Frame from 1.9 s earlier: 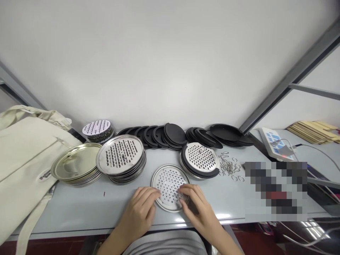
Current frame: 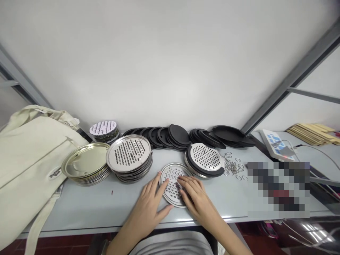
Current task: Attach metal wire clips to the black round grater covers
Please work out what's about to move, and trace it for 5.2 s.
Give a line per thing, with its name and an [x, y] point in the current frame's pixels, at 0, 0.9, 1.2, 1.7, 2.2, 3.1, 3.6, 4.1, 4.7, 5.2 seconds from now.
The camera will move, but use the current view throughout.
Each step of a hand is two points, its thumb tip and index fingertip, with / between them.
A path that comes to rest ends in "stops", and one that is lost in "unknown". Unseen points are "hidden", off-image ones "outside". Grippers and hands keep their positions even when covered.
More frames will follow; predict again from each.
silver perforated round lid: [129, 152] [129, 152] [129, 152] [129, 152] [129, 152] [129, 152] [128, 148] [154, 140] [179, 191] [176, 186]
left hand: [170, 204]/[169, 180] [169, 203]/[173, 182] [168, 203]/[172, 184] [168, 203]/[171, 182] [168, 202]/[168, 177] [169, 203]/[166, 180] [169, 203]/[163, 177] [169, 202]/[165, 180] [152, 193]/[160, 175] [155, 190]/[161, 176]
right hand: [183, 192]/[175, 181] [203, 181]/[197, 180] [202, 182]/[196, 182] [200, 182]/[194, 182] [198, 182]/[191, 182] [146, 166]/[142, 168] [142, 156]/[138, 160] [184, 146]/[181, 146] [203, 183]/[203, 191] [200, 181]/[197, 178]

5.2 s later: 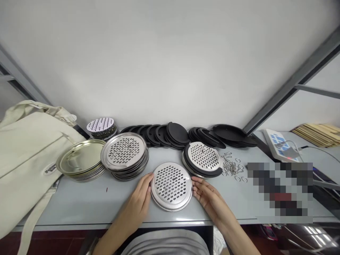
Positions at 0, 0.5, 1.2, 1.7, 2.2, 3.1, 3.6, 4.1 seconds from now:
round metal tin base with perforated insert and colorful underside: hidden hidden hidden hidden hidden [175, 189] [173, 198] [168, 198]
silver perforated round lid: [172, 185] [173, 183] [174, 184] [171, 188] [174, 193] [176, 196] hidden hidden
left hand: [149, 188]/[156, 174] [152, 190]/[155, 176] [147, 189]/[153, 180] [154, 188]/[146, 176] [159, 196]/[152, 176] [154, 199]/[155, 189] [154, 210]/[160, 198] [154, 209]/[162, 204]
right hand: [196, 181]/[193, 177] [199, 183]/[198, 179] [198, 186]/[193, 181] [189, 192]/[189, 179] [193, 186]/[189, 184] [193, 197]/[190, 188] [195, 214]/[183, 199] [189, 216]/[179, 198]

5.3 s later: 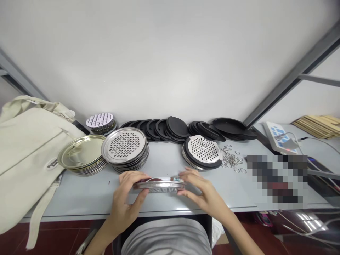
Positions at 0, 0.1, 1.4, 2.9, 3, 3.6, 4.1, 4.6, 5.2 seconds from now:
silver perforated round lid: [159, 189] [159, 189] [173, 180] [167, 170] stops
left hand: [147, 185]/[148, 179] [148, 186]/[148, 179] [156, 180]/[158, 187] [154, 184]/[147, 170] [155, 183]/[153, 171] [178, 168]/[184, 174] [172, 174]/[178, 178] [175, 181]/[177, 184] [176, 184]/[177, 188]
right hand: [180, 193]/[178, 183] [180, 192]/[178, 184] [190, 178]/[199, 201] [239, 166]/[241, 168] [239, 164]/[241, 166] [233, 161]/[234, 164] [237, 165]/[232, 163] [228, 166]/[228, 166] [228, 165]/[227, 167]

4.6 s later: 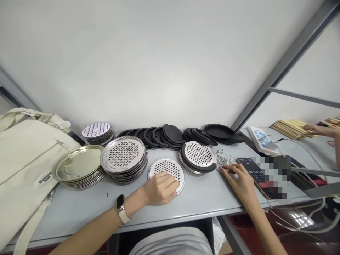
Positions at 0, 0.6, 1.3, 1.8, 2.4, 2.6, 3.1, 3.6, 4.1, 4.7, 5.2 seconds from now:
small metal wire clip: hidden hidden hidden [222, 168] [223, 166] [201, 174] [170, 168] [171, 169] [172, 168] [171, 163] [173, 164]
left hand: [176, 187]/[177, 189] [176, 190]/[177, 193] [176, 189]/[177, 192] [176, 189]/[177, 192] [175, 185]/[179, 188] [174, 180]/[179, 174] [166, 169]/[170, 169] [168, 168]/[171, 168] [168, 171]/[172, 168] [164, 159]/[165, 159] [171, 165]/[170, 164]
right hand: [222, 169]/[222, 168] [221, 167]/[221, 169] [221, 167]/[220, 168] [223, 167]/[221, 168] [224, 166]/[224, 166] [204, 175]/[204, 176] [171, 171]/[171, 173] [173, 173]/[172, 172] [174, 172]/[174, 173] [175, 171]/[174, 171] [176, 169]/[176, 167]

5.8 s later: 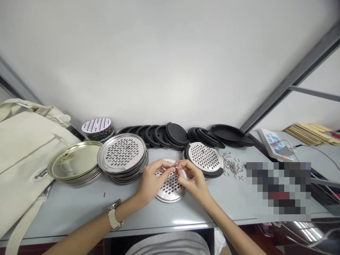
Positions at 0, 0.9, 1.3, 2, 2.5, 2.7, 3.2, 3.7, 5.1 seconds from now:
left hand: [173, 168]/[174, 169] [171, 170]/[172, 175] [171, 168]/[173, 168] [174, 170]/[174, 171] [175, 171]/[176, 171] stops
right hand: [178, 173]/[178, 171] [176, 170]/[178, 171] [179, 166]/[178, 166] [175, 170]/[175, 170] [176, 170]/[177, 173] [175, 173]/[177, 178] [175, 174]/[179, 182] [177, 173]/[182, 183] [180, 165]/[183, 176]

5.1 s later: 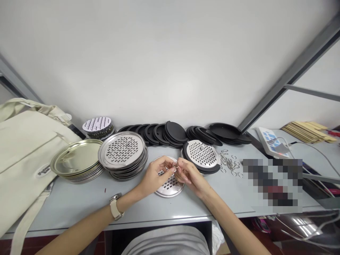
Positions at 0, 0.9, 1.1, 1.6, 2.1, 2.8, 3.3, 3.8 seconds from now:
small metal wire clip: [176, 166] [178, 167] [179, 167] [172, 168] [182, 178] [190, 181] [193, 191] hidden
left hand: [175, 169]/[176, 167] [173, 168]/[170, 177] [170, 166]/[164, 178] [168, 164]/[163, 175] [174, 167]/[168, 180] [176, 177]/[174, 159] [179, 190]/[172, 158] [177, 198]/[172, 159]
right hand: [178, 161]/[181, 172] [180, 160]/[186, 175] [179, 161]/[186, 177] [174, 166]/[171, 174] [183, 174]/[186, 188] [194, 178]/[196, 186] [194, 181]/[199, 192] [195, 185]/[200, 198]

